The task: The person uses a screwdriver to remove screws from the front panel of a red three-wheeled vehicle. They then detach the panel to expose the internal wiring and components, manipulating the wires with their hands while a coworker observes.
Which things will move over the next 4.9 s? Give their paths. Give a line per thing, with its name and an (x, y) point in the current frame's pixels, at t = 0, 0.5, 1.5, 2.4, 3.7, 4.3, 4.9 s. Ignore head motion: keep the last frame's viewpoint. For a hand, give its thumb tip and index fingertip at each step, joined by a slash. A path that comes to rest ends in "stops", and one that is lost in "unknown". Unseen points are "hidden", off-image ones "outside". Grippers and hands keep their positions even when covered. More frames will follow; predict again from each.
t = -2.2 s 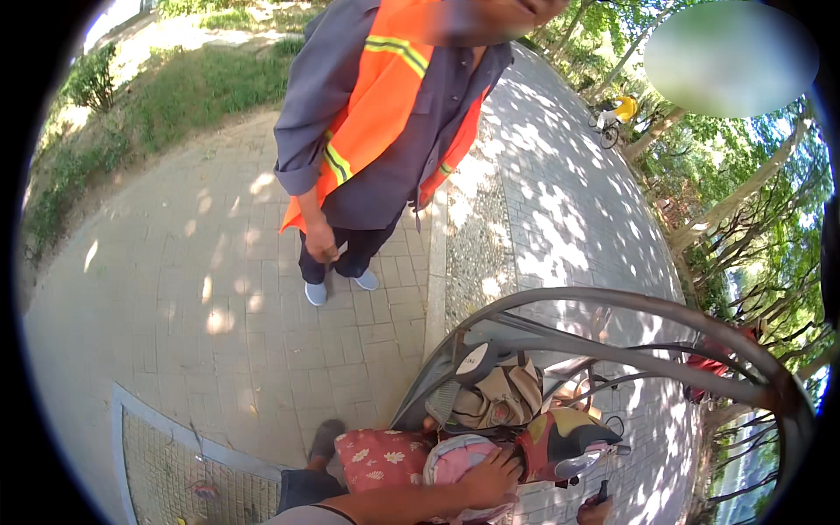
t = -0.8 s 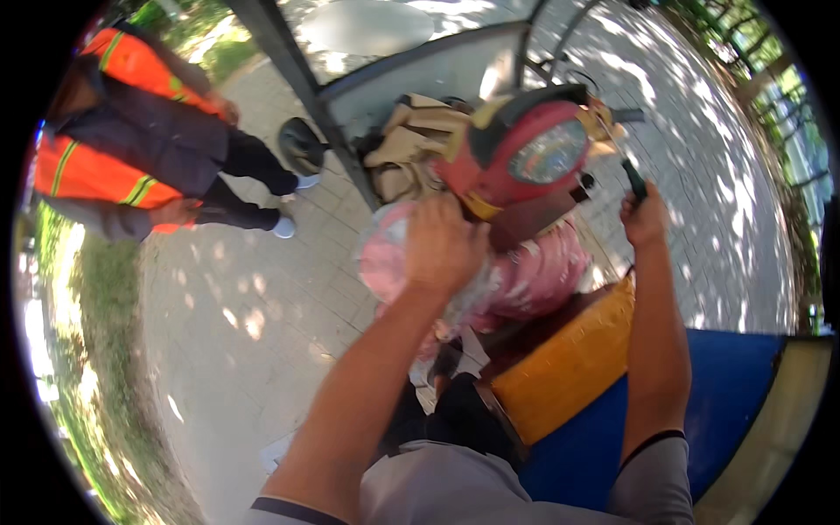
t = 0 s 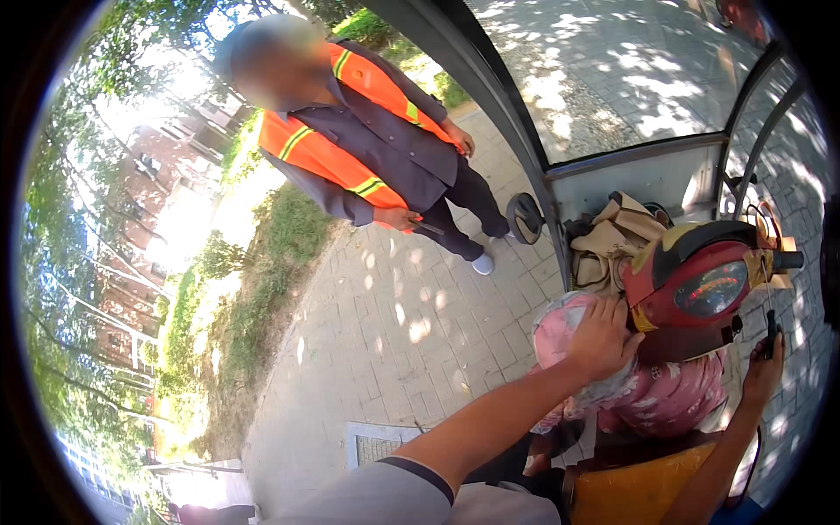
right hand: (781, 337)/(777, 325) (780, 340)/(767, 347) (775, 342)/(767, 342) (777, 343)/(765, 345) (781, 341)/(772, 339) (775, 337)/(765, 336) (780, 338)/(773, 336)

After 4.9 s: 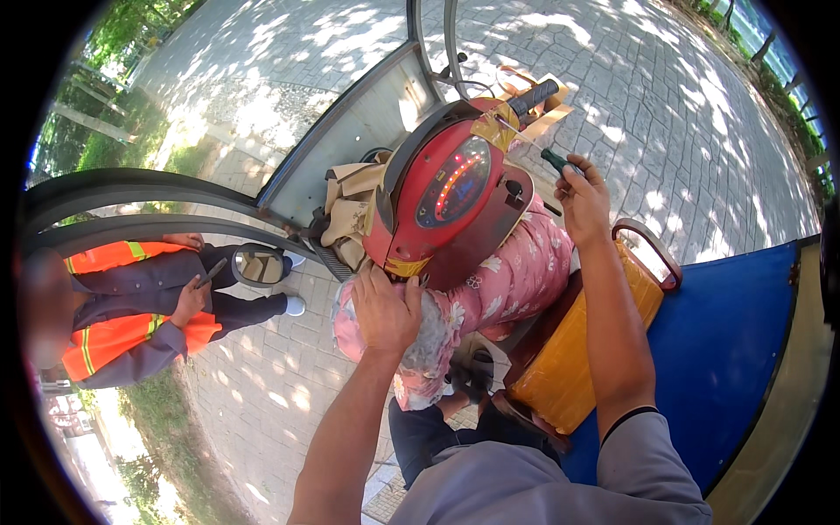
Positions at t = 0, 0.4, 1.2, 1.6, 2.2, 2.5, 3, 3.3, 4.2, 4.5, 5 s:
green-handled screwdriver: (551, 157) (550, 158) (555, 158) (553, 155) (554, 159) (553, 162) (571, 215) (598, 319) (567, 395) (567, 395) (558, 397)
left hand: (414, 281)/(380, 262) (414, 281)/(378, 262) (414, 280)/(379, 261) (413, 281)/(377, 260) (411, 282)/(373, 257) (411, 282)/(372, 258) (398, 278)/(365, 258) (399, 273)/(369, 254) (398, 275)/(372, 262) (396, 277)/(370, 263) (400, 283)/(368, 269)
right hand: (575, 160)/(565, 165) (574, 159)/(563, 161) (583, 161)/(567, 160) (581, 157)/(565, 156) (565, 173)/(570, 155) (567, 177)/(570, 160) (580, 232)/(581, 216) (604, 332)/(605, 321) (584, 375)/(592, 383) (591, 361)/(594, 362) (566, 384)/(575, 389)

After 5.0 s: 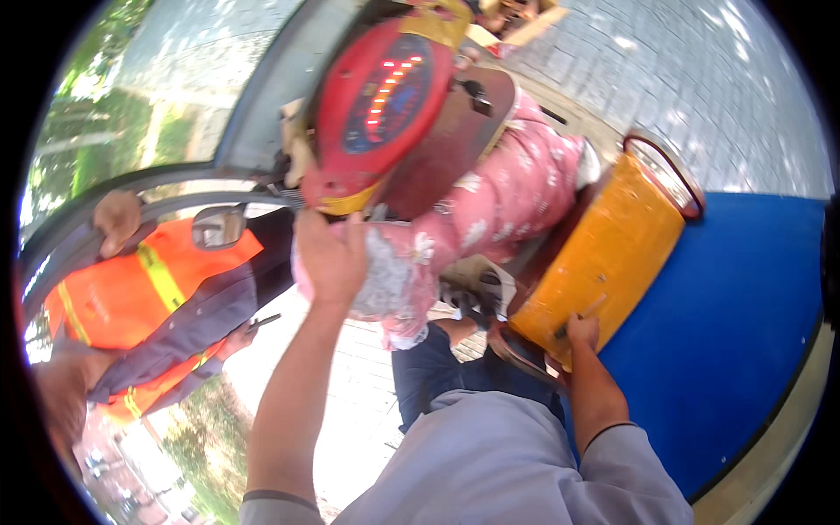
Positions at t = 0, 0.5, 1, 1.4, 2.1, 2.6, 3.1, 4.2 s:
green-handled screwdriver: (567, 327) (562, 304) (555, 273) (476, 256) (410, 232) (430, 218) (439, 198) (452, 181)
left hand: (355, 218)/(319, 209) (366, 213)/(344, 209) (392, 208)/(359, 198) (367, 218)/(326, 194) (329, 224)/(309, 194) (317, 223)/(321, 219) (371, 219)/(391, 202) (318, 221)/(319, 221)
right hand: (574, 313)/(585, 318) (597, 288)/(592, 290) (540, 276)/(552, 265) (476, 266)/(483, 255) (417, 249)/(426, 226) (433, 233)/(447, 214) (443, 214)/(455, 194) (457, 185)/(456, 179)

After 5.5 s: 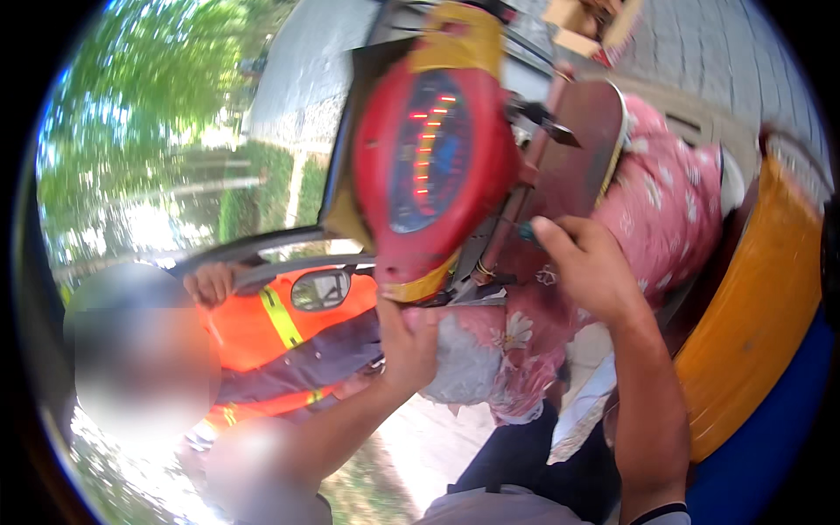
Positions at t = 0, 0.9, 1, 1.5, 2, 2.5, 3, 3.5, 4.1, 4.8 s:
green-handled screwdriver: (528, 231) (594, 210) (590, 216) (581, 228) (589, 210) (593, 209) (603, 205) (593, 208) (547, 209) (567, 227)
red dashboard panel: (433, 157) (433, 157) (433, 157) (433, 157) (433, 157) (433, 157) (433, 157) (445, 158) (413, 162) (438, 160)
left hand: (433, 308)/(402, 270) (435, 275)/(433, 267) (438, 271)/(435, 266) (435, 275)/(427, 266) (448, 268)/(438, 256) (449, 266)/(439, 256) (449, 267)/(439, 258) (440, 267)/(436, 260) (428, 268)/(413, 270) (448, 280)/(416, 259)
right hand: (538, 226)/(545, 247) (588, 217)/(585, 202) (586, 219)/(583, 198) (589, 199)/(589, 228) (599, 192)/(597, 208) (603, 187)/(600, 197) (614, 185)/(606, 186) (612, 196)/(604, 186) (563, 207)/(560, 194) (584, 223)/(584, 215)

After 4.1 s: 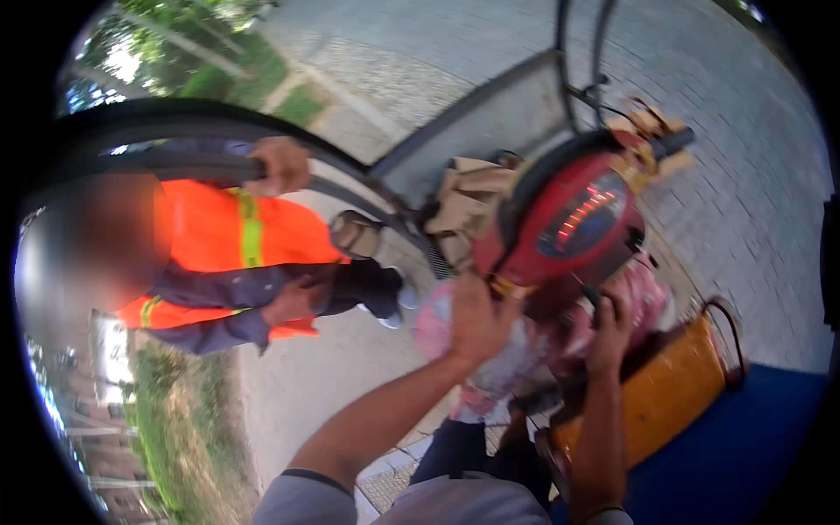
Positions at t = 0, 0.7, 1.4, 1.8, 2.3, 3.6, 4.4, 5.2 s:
green-handled screwdriver: (592, 298) (603, 317) (602, 319) (607, 316) (600, 320) (608, 329) (607, 342) (584, 322)
red dashboard panel: (575, 223) (600, 241) (594, 243) (596, 243) (591, 243) (597, 253) (583, 235) (577, 215)
left hand: (519, 293)/(490, 284) (535, 311)/(513, 281) (536, 309)/(508, 280) (544, 313)/(518, 282) (529, 318)/(494, 291) (511, 312)/(495, 288) (508, 304)/(496, 280) (501, 289)/(486, 268)
right hand: (605, 304)/(605, 294) (618, 321)/(614, 315) (621, 319)/(620, 308) (624, 323)/(626, 310) (620, 322)/(618, 310) (616, 340)/(625, 325) (595, 358)/(615, 341) (573, 334)/(583, 323)

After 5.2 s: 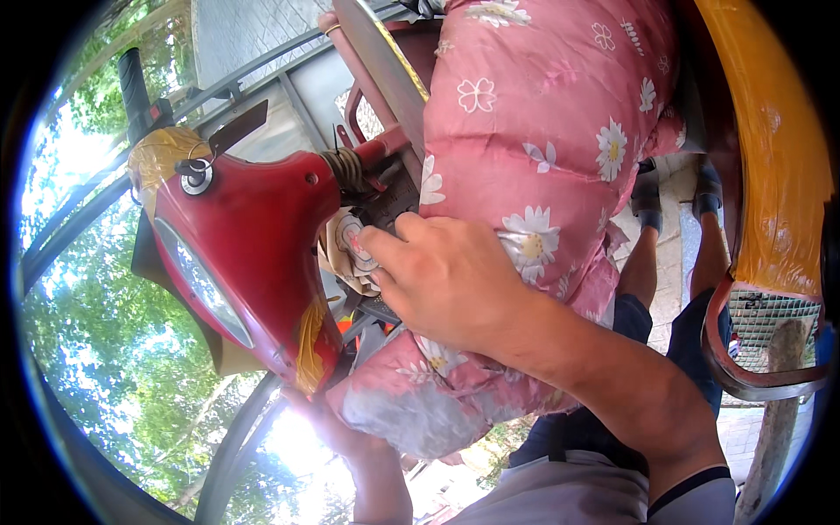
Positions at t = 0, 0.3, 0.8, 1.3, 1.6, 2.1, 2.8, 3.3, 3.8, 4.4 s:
green-handled screwdriver: (371, 244) (371, 243) (426, 228) (337, 147) (308, 153) (298, 169) (289, 150) (289, 130) (260, 108) (320, 88)
red dashboard panel: (236, 256) (231, 259) (266, 265) (280, 307) (303, 330) (306, 351) (359, 315) (348, 256) (319, 233) (257, 252)
left hand: (283, 390)/(303, 353) (287, 384)/(307, 353) (297, 380)/(317, 347) (320, 394)/(334, 364) (343, 404)/(350, 386) (336, 409)/(350, 390) (349, 406)/(370, 376) (340, 382)/(359, 347) (313, 376)/(333, 334) (280, 380)/(304, 330)
right hand: (388, 272)/(378, 241) (384, 264)/(377, 228) (435, 210)/(445, 184) (363, 170)/(359, 120) (332, 179)/(318, 120) (296, 206)/(297, 148) (276, 153)/(301, 145) (269, 125)/(305, 136) (254, 125)/(261, 98) (288, 60)/(322, 62)

